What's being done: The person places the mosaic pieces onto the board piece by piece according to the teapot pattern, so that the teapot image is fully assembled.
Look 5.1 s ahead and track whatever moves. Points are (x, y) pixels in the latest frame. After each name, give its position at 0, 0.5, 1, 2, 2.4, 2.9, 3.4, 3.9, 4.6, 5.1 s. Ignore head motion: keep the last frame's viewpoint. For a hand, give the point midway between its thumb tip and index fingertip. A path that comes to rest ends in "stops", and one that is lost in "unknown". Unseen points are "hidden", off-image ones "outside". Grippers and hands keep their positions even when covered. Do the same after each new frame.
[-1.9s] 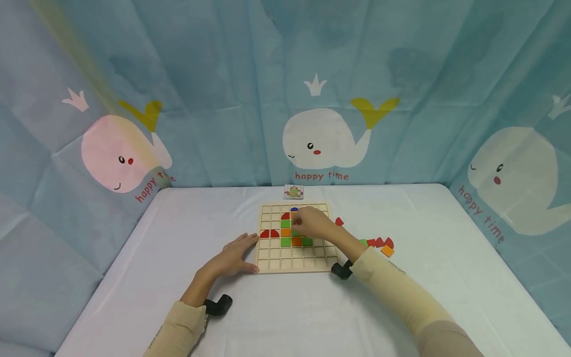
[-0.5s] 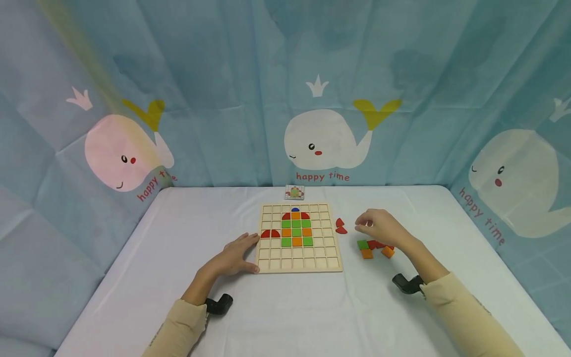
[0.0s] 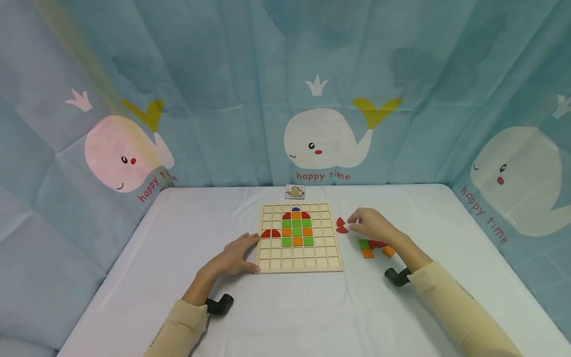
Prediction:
red quarter-circle tile: (340, 222) (340, 222) (344, 222) (346, 222) (349, 221) (346, 217) (332, 216) (319, 217) (315, 220) (316, 223)
right hand: (344, 227) (337, 225) (340, 225) (339, 229) (342, 228) (338, 224) (325, 222) (311, 224) (307, 225) (312, 223)

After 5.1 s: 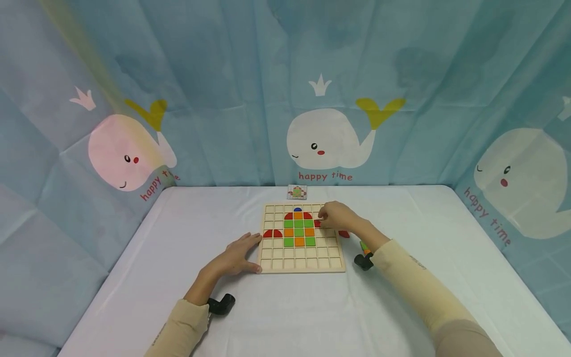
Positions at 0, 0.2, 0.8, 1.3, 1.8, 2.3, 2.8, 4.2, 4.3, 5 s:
red quarter-circle tile: (344, 234) (344, 234) (343, 232) (348, 229) (349, 228) (350, 229) (350, 228) (344, 226) (343, 226) (333, 228)
right hand: (315, 223) (320, 224) (334, 235) (342, 232) (345, 230) (345, 231) (344, 229) (337, 231) (335, 231) (326, 232)

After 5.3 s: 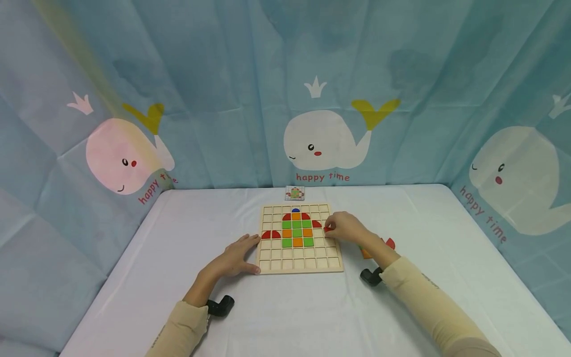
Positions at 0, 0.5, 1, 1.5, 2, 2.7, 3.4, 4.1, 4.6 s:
red quarter-circle tile: (391, 243) (391, 243) (391, 243) (391, 243) (391, 243) (395, 246) (396, 245) (394, 239) (382, 236)
right hand: (320, 234) (320, 235) (327, 227) (352, 226) (376, 240) (389, 250) (390, 252) (386, 245) (374, 241)

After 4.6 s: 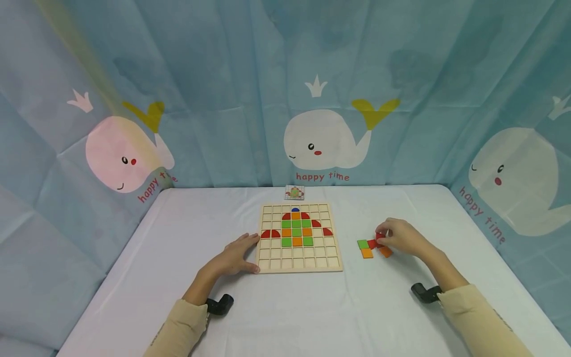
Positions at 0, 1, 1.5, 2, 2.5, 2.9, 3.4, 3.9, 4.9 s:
red quarter-circle tile: (381, 236) (384, 238) (390, 237) (398, 241) (399, 242) (398, 241) (395, 241) (367, 233) (328, 239)
right hand: (374, 241) (376, 244) (382, 243) (394, 247) (395, 248) (395, 248) (391, 247) (361, 237) (323, 243)

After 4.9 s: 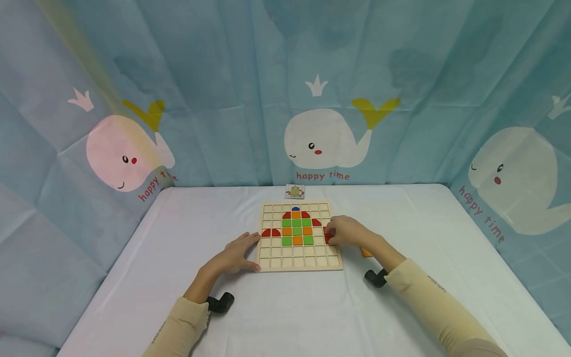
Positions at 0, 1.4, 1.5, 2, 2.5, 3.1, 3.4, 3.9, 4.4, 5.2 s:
orange square tile: (386, 250) (386, 250) (386, 250) (386, 250) (386, 250) (386, 250) (384, 249) (385, 247) (386, 248) (349, 236)
right hand: (323, 241) (323, 240) (325, 238) (336, 228) (358, 231) (382, 251) (383, 255) (383, 254) (383, 253) (344, 240)

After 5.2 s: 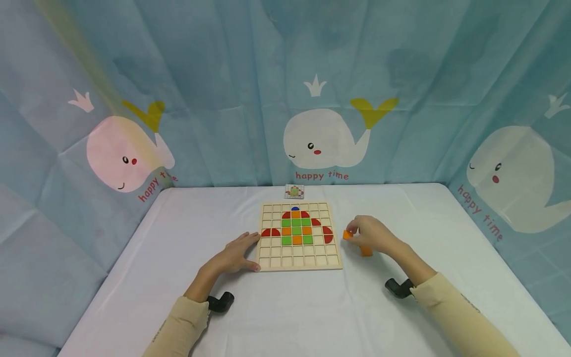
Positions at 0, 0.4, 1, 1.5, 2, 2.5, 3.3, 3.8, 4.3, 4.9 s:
orange square tile: (348, 235) (319, 238) (292, 246) (287, 248) stops
green square tile: (362, 242) (362, 242) (362, 242) (362, 242) (362, 242) (362, 240) (361, 237) (362, 237) (352, 236) (324, 235)
right hand: (343, 239) (313, 243) (285, 251) (279, 254) (287, 251) (323, 241) (353, 246) (354, 245) (345, 242) (315, 243)

